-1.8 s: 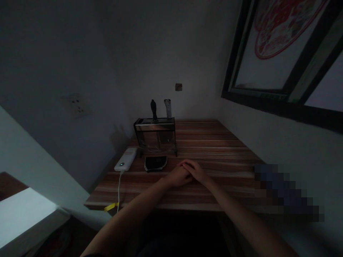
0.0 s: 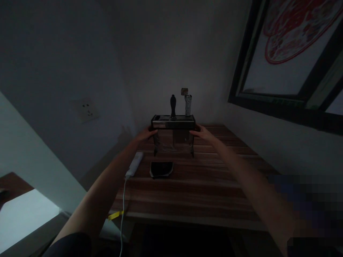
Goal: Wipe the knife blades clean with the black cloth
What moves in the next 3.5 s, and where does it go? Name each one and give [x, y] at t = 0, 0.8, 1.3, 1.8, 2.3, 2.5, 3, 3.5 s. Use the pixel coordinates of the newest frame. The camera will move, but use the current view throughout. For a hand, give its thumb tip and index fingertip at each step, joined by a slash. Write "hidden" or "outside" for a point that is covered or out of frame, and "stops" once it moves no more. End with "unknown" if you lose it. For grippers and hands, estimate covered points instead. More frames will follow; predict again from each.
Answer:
metal knife rack: [173, 133] [199, 139] stops
black cloth with white edge: [161, 169] [161, 169] [161, 169] [161, 169] [160, 170] [162, 170] [197, 169] [196, 174]
black-handled sharpening rod: [173, 117] [198, 124] stops
left hand: [158, 131]/[159, 126] [184, 138]/[182, 129] [184, 139]/[181, 129] [165, 145]/[165, 141] [158, 167]/[159, 162] [159, 167]/[159, 164] [193, 163]/[194, 161] [194, 167]/[190, 165]
right hand: [190, 132]/[188, 124] [216, 139]/[213, 131] [215, 140]/[212, 132] [229, 136]/[228, 133] [166, 169]/[167, 162] [169, 170]/[167, 164] [202, 165]/[201, 162] [200, 171]/[199, 166]

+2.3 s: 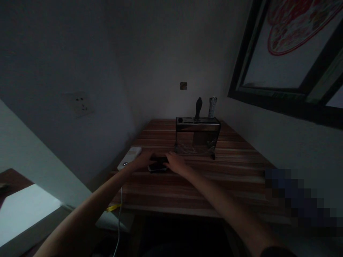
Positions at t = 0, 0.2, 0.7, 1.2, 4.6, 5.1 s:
black cloth with white edge: [158, 164] [160, 164] [194, 164] [193, 169] [189, 157] [185, 152]
black-handled sharpening rod: [197, 119] [197, 119] [197, 119] [197, 119] [196, 145] [187, 153]
left hand: [155, 162]/[157, 157] [156, 162]/[157, 159] [191, 158]/[192, 156] [191, 162]/[188, 160] [183, 150]/[185, 149] [177, 146]/[181, 145]
right hand: [164, 164]/[165, 157] [167, 165]/[165, 159] [199, 160]/[198, 157] [197, 166]/[197, 161] [195, 160]/[198, 163] [191, 166]/[193, 167]

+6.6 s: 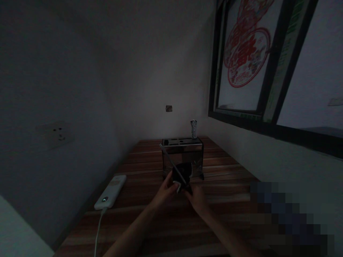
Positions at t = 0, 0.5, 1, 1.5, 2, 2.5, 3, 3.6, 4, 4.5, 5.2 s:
black cloth with white edge: [182, 174] [184, 174] [181, 177] [180, 177] [176, 163] [166, 143] [172, 151] [186, 174] [186, 176] [182, 172] [163, 145]
black-handled sharpening rod: [180, 173] [180, 173] [173, 171] [170, 171] [180, 173] [179, 168] [181, 170] [177, 163] [176, 163] [173, 161] [177, 170]
left hand: [178, 183]/[177, 170] [180, 182]/[180, 176] [185, 185]/[181, 175] [183, 182]/[180, 174] [176, 164]/[176, 163] [169, 141]/[167, 138] [174, 150]/[174, 148] [189, 178]/[187, 172] [186, 179]/[186, 171] [185, 175]/[181, 167] [164, 143]/[164, 142]

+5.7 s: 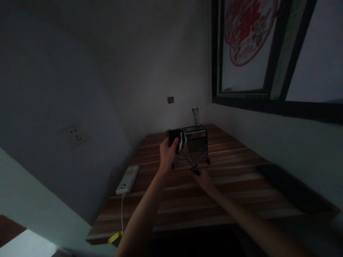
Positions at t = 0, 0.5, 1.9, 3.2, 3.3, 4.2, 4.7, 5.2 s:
black cloth with white edge: [177, 139] [194, 160] [180, 149] [186, 151] [189, 156] [192, 162] [187, 158] [172, 137]
black-handled sharpening rod: [188, 158] [188, 150] [188, 160] [192, 163] [183, 144] [184, 150] [178, 147] [186, 157]
left hand: [178, 139]/[178, 138] [196, 162]/[194, 157] [184, 147]/[181, 145] [189, 151]/[186, 147] [192, 156]/[190, 151] [195, 163]/[192, 158] [190, 158]/[188, 155] [175, 136]/[173, 134]

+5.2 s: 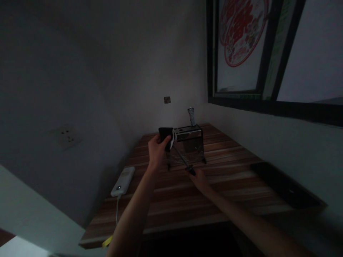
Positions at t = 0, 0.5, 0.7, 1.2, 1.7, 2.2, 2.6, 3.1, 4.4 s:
black cloth with white edge: [167, 138] [168, 135] [174, 140] [189, 161] [188, 161] [186, 161] [178, 152] [165, 133] [189, 162]
black-handled sharpening rod: [182, 157] [183, 156] [185, 157] [183, 148] [181, 150] [177, 149] [185, 162] [180, 156] [182, 150]
left hand: [170, 136]/[168, 134] [171, 133]/[170, 133] [177, 139]/[176, 138] [192, 162]/[190, 158] [191, 162]/[189, 159] [188, 161]/[187, 159] [180, 152]/[178, 149] [167, 132]/[165, 129] [191, 164]/[188, 157]

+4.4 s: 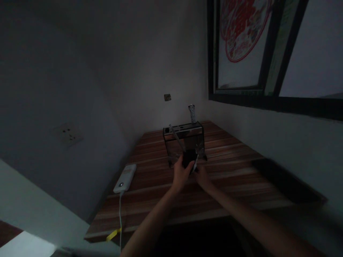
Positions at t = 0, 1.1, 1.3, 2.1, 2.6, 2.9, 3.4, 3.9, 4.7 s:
black cloth with white edge: [190, 159] [177, 147] [170, 140] [174, 140] [188, 159] [187, 159] [186, 159] [178, 150] [165, 131]
black-handled sharpening rod: [183, 147] [185, 159] [182, 156] [184, 156] [180, 147] [179, 147] [177, 147] [186, 160] [181, 154]
left hand: [192, 161]/[189, 154] [180, 147]/[178, 145] [173, 139]/[172, 137] [177, 139]/[176, 139] [191, 160]/[189, 156] [191, 160]/[188, 156] [189, 159]/[187, 159] [181, 150]/[179, 148] [167, 129]/[168, 130]

